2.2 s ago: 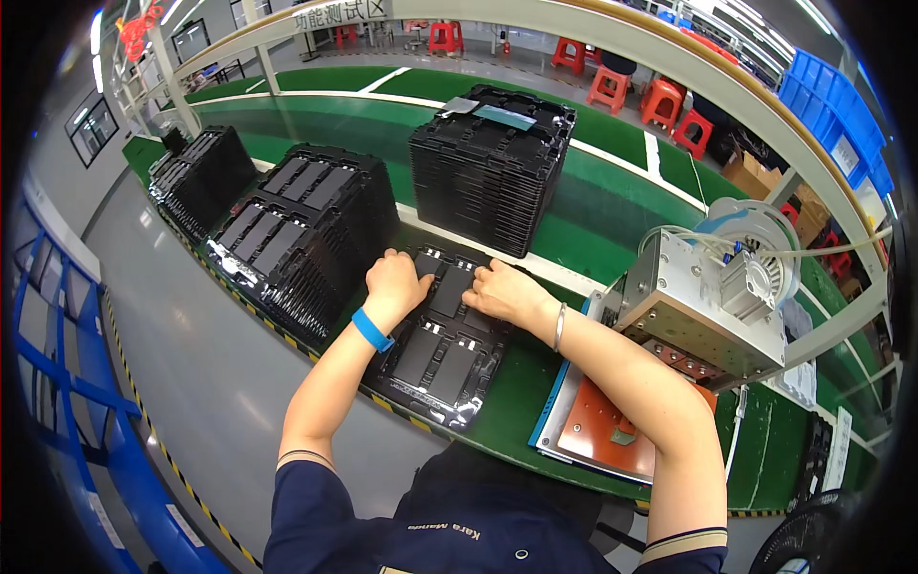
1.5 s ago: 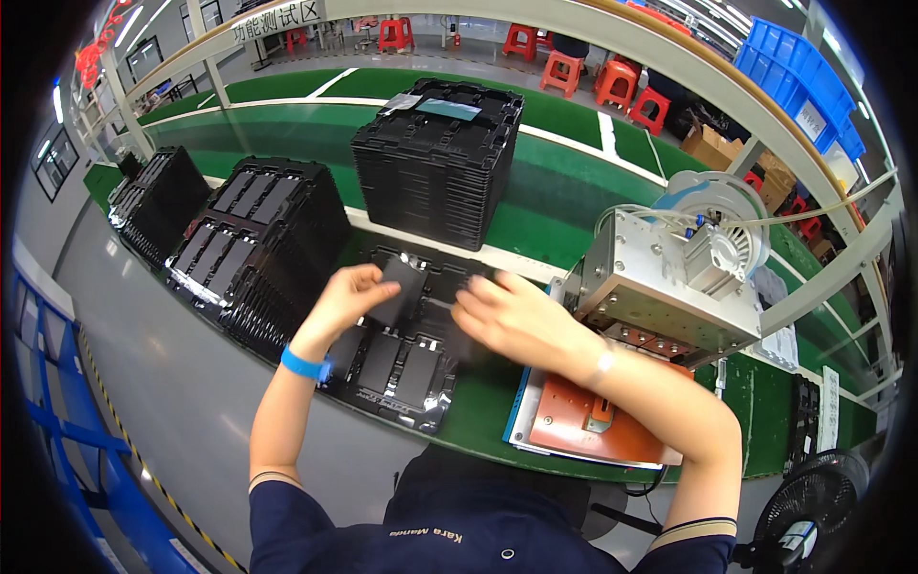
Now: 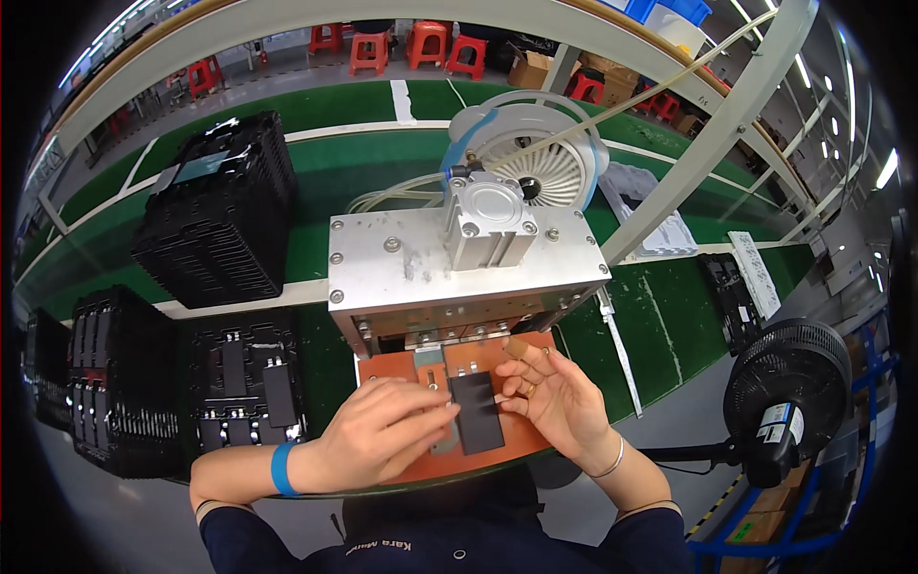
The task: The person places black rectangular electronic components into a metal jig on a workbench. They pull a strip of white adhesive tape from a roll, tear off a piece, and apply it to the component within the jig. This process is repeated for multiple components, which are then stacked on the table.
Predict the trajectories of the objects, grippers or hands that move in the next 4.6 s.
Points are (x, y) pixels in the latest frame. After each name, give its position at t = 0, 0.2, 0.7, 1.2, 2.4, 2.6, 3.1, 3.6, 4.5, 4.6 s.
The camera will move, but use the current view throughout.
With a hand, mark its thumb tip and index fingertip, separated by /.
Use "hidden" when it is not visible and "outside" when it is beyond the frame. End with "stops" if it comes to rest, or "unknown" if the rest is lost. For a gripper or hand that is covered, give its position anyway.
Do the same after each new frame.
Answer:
brown adhesive bandage: (522, 350) (475, 397) (522, 391) (573, 381) (658, 305) (689, 319) (677, 332) (647, 305) (675, 293) (675, 287)
left hand: (437, 434)/(454, 410) (469, 420)/(481, 377) (460, 418)/(489, 398) (558, 373)/(558, 362) (662, 357)/(637, 312) (660, 363)/(650, 322) (674, 351)/(657, 343) (671, 320)/(639, 329) (670, 309)/(683, 258) (668, 302)/(678, 253)
right hand: (554, 350)/(507, 344) (485, 416)/(460, 401) (488, 425)/(492, 408) (570, 414)/(572, 395) (696, 297)/(682, 282) (716, 327)/(689, 294) (663, 351)/(675, 306) (647, 282)/(650, 270) (663, 313)/(685, 289) (675, 295)/(692, 278)

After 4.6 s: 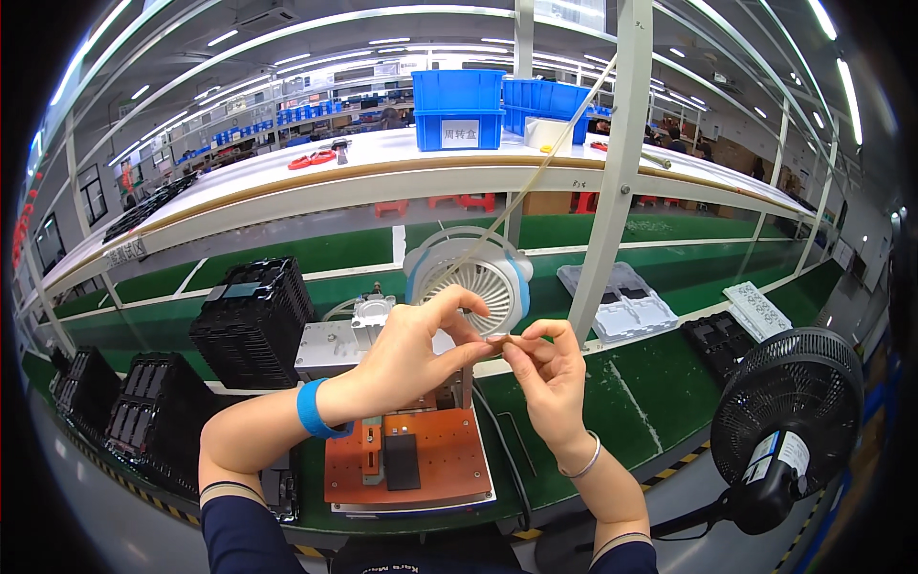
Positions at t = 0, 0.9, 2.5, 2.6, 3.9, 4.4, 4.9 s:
small white paper packet: hidden hidden (533, 130) (529, 135) (472, 437) (465, 441) (479, 461)
left hand: (486, 353)/(485, 317) (491, 255)/(486, 252) (375, 174)/(380, 171) (376, 228)/(384, 227) (484, 459)/(493, 452) (469, 448)/(488, 457) (476, 482)/(488, 472)
right hand: (508, 350)/(525, 335) (507, 307)/(535, 275) (551, 133)/(561, 105) (557, 144)/(573, 115) (530, 470)/(478, 458) (526, 469)/(470, 457) (484, 461)/(477, 447)

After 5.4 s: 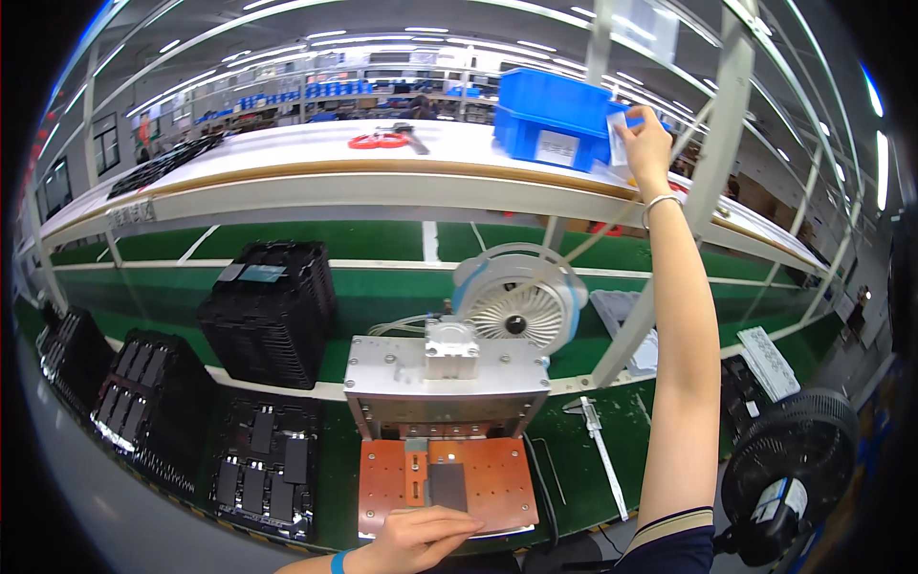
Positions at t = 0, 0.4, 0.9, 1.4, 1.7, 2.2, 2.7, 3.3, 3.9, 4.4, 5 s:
black rectangular battery cell: (448, 486) (448, 486) (441, 487) (441, 488) (440, 487) (445, 487) (444, 470) (443, 487) (443, 491) (449, 481) (392, 490)
small white paper packet: (618, 139) (611, 176) hidden hidden hidden hidden hidden hidden hidden hidden hidden
left hand: (467, 531)/(478, 523) (408, 546)/(405, 535) (397, 561)/(410, 522) (399, 570)/(441, 523) (399, 571)/(441, 526) (390, 572)/(432, 528) (391, 566)/(433, 520) (399, 564)/(440, 520) (400, 564)/(440, 521) (401, 560)/(438, 518) (378, 510)/(378, 484)
right hand: (615, 128)/(627, 117) (628, 165)/(630, 157) (471, 513)/(473, 495) (457, 484)/(446, 466) (458, 485)/(443, 465) (445, 531)/(453, 507) (455, 513)/(451, 485) (457, 517)/(455, 490) (458, 516)/(457, 492) (468, 501)/(471, 471) (439, 519)/(457, 489)

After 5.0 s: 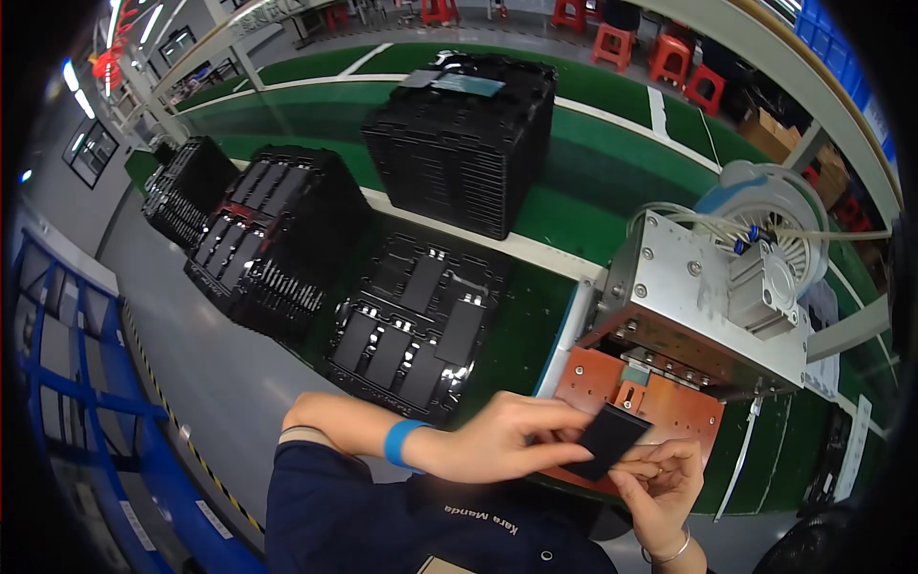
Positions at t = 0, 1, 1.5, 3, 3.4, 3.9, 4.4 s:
black rectangular battery cell: (607, 441) (398, 274) stops
roll of white tape: hidden hidden hidden (721, 428) (718, 476) (730, 474) hidden
left hand: (570, 453)/(584, 416) (387, 294)/(378, 253) (445, 326)/(458, 300) (709, 466)/(739, 427) (726, 498)/(779, 456) outside (659, 473)/(678, 466)

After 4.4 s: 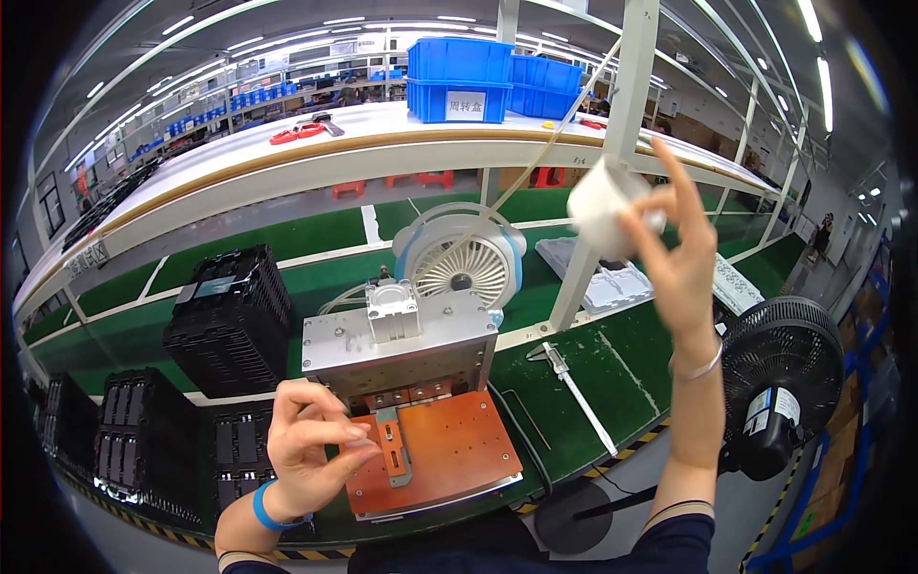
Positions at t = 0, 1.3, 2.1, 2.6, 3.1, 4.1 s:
roll of white tape: (614, 208) (558, 118) stops
piece of white tape: hidden (367, 398) (337, 408) (320, 414) (309, 409) (328, 389)
left hand: (374, 450)/(353, 433) (345, 420)/(349, 385) (264, 490)/(233, 468) (380, 451)/(306, 391) (372, 461)/(294, 394) (385, 448)/(307, 373)
right hand: (622, 213)/(644, 143) (390, 417)/(402, 385) (419, 423)/(428, 404) (405, 449)/(406, 421) (429, 434)/(441, 385) (411, 454)/(430, 410)

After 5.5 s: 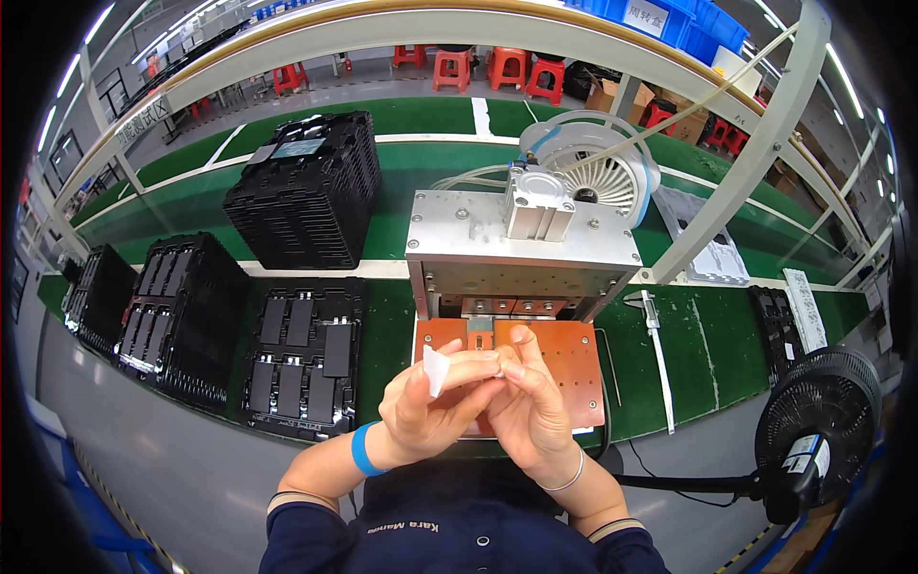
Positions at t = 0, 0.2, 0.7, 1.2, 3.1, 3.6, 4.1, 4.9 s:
piece of white tape: (435, 369) (431, 383) (440, 339) (483, 343) (512, 371) (500, 386) (507, 378) (504, 378)
left hand: (500, 388)/(422, 352) (493, 383)/(462, 360) (445, 364)/(437, 311) (481, 364)/(482, 303) (501, 396)/(512, 366) (488, 403)/(498, 371) (495, 380)/(492, 376) (491, 393)/(490, 378)
right hand: (511, 365)/(519, 333) (505, 367)/(514, 336) (526, 352)/(527, 324) (525, 363)/(538, 327) (523, 378)/(526, 343) (504, 395)/(525, 359) (502, 390)/(525, 355) (525, 374)/(523, 348)

